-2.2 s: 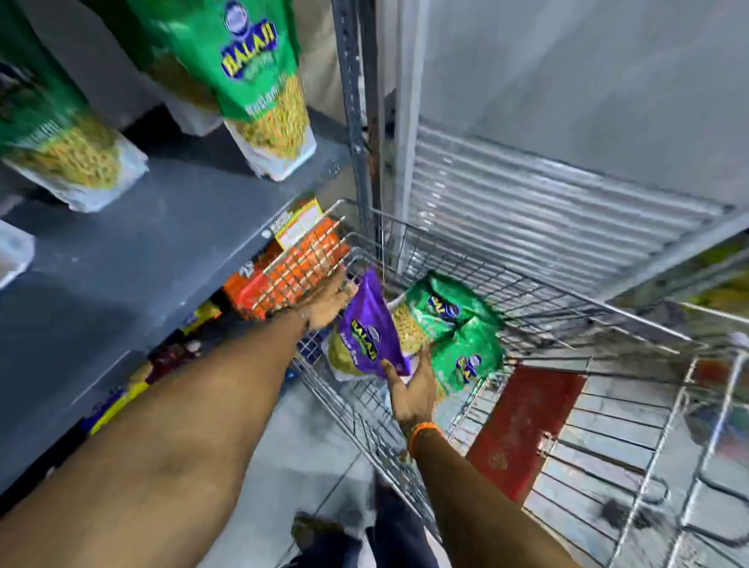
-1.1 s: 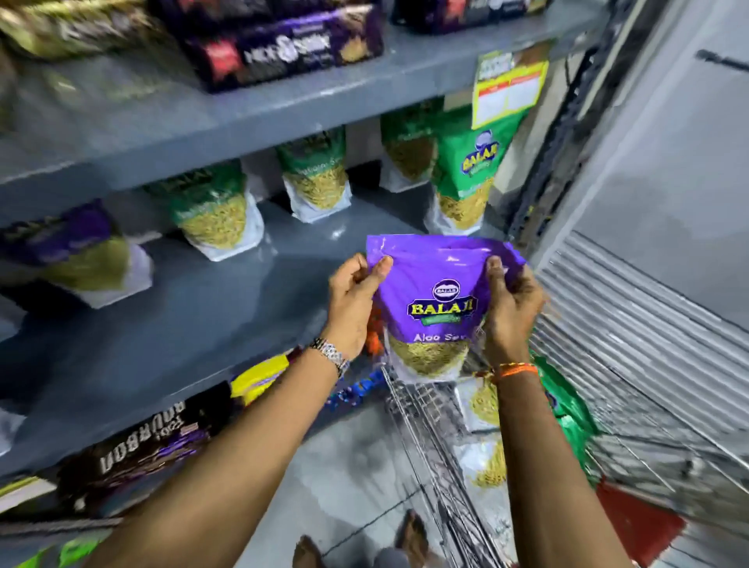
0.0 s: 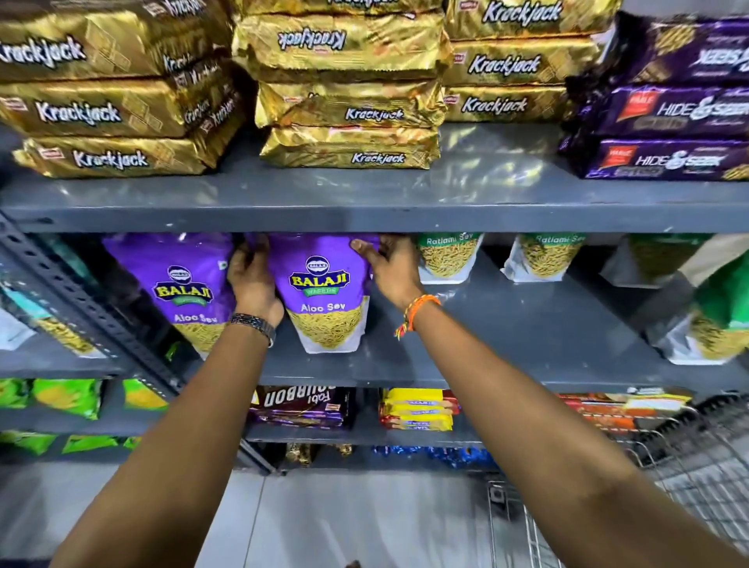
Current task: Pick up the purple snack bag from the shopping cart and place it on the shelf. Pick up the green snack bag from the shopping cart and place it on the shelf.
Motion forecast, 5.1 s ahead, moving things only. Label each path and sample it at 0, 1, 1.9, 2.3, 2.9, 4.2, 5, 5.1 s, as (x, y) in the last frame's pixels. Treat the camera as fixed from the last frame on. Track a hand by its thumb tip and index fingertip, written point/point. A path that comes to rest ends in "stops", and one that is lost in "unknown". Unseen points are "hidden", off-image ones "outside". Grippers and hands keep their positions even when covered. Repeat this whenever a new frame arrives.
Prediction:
green Balaji Ratlami Sev bag: outside outside outside outside (746, 542) (605, 286) (627, 344) (627, 344)
left hand: (271, 239)/(270, 236) (541, 366)/(536, 354) outside/(664, 527) outside/(653, 534) (679, 560)/(658, 483) (607, 354)/(559, 310) outside outside
right hand: (352, 242)/(353, 242) (689, 448)/(683, 436) outside outside outside (703, 273)/(695, 268) outside outside

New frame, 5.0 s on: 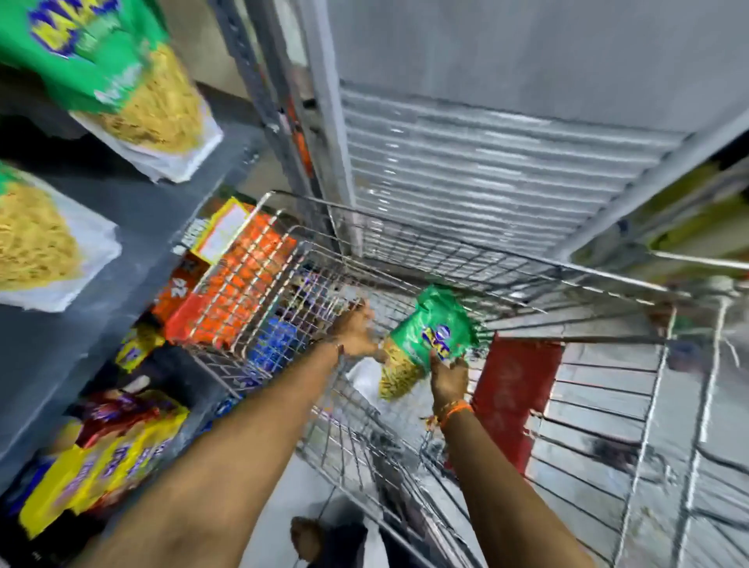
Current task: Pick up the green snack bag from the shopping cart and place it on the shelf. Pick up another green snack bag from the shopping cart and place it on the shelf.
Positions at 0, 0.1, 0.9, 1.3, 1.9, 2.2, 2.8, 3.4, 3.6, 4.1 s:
green Balaji Ratlami Sev bag: (35, 234) (35, 234) (35, 234) (35, 234) (35, 234) (35, 234) outside outside outside outside
green Balaji Ratlami Sev bag: (421, 343) (424, 343) (405, 336) (327, 327) outside outside outside outside outside outside
left hand: (392, 362)/(370, 316) (391, 373)/(374, 327) (357, 402)/(359, 332) (300, 417)/(288, 329) outside outside outside outside outside outside
right hand: (430, 355)/(438, 357) (439, 350)/(441, 357) (421, 339)/(424, 335) (363, 311)/(366, 292) outside outside outside/(31, 194) outside/(30, 199) outside/(27, 198) outside

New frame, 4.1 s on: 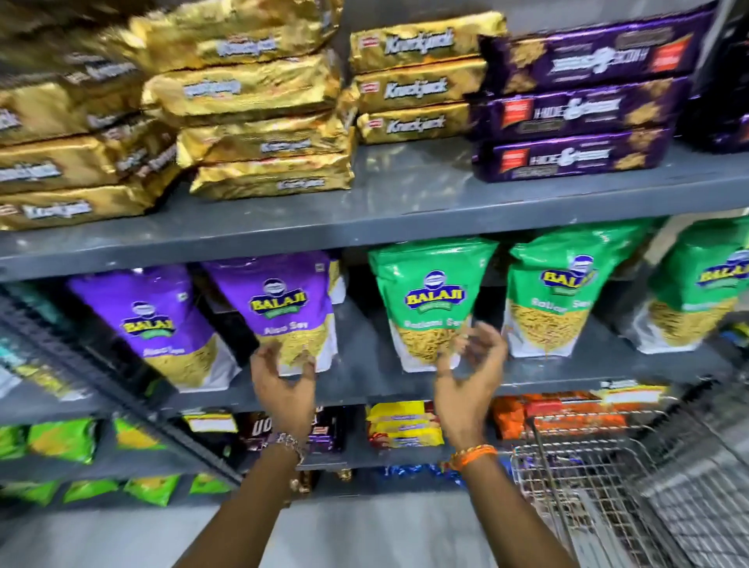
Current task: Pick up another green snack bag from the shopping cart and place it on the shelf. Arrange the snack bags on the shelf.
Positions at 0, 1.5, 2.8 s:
green Balaji Ratlami Sev bag: (431, 302) (434, 301) (405, 289)
left hand: (308, 361)/(275, 348) (299, 363)/(277, 332) (481, 288)/(477, 267)
right hand: (425, 352)/(453, 327) (386, 347)/(463, 320) (490, 331)/(582, 329)

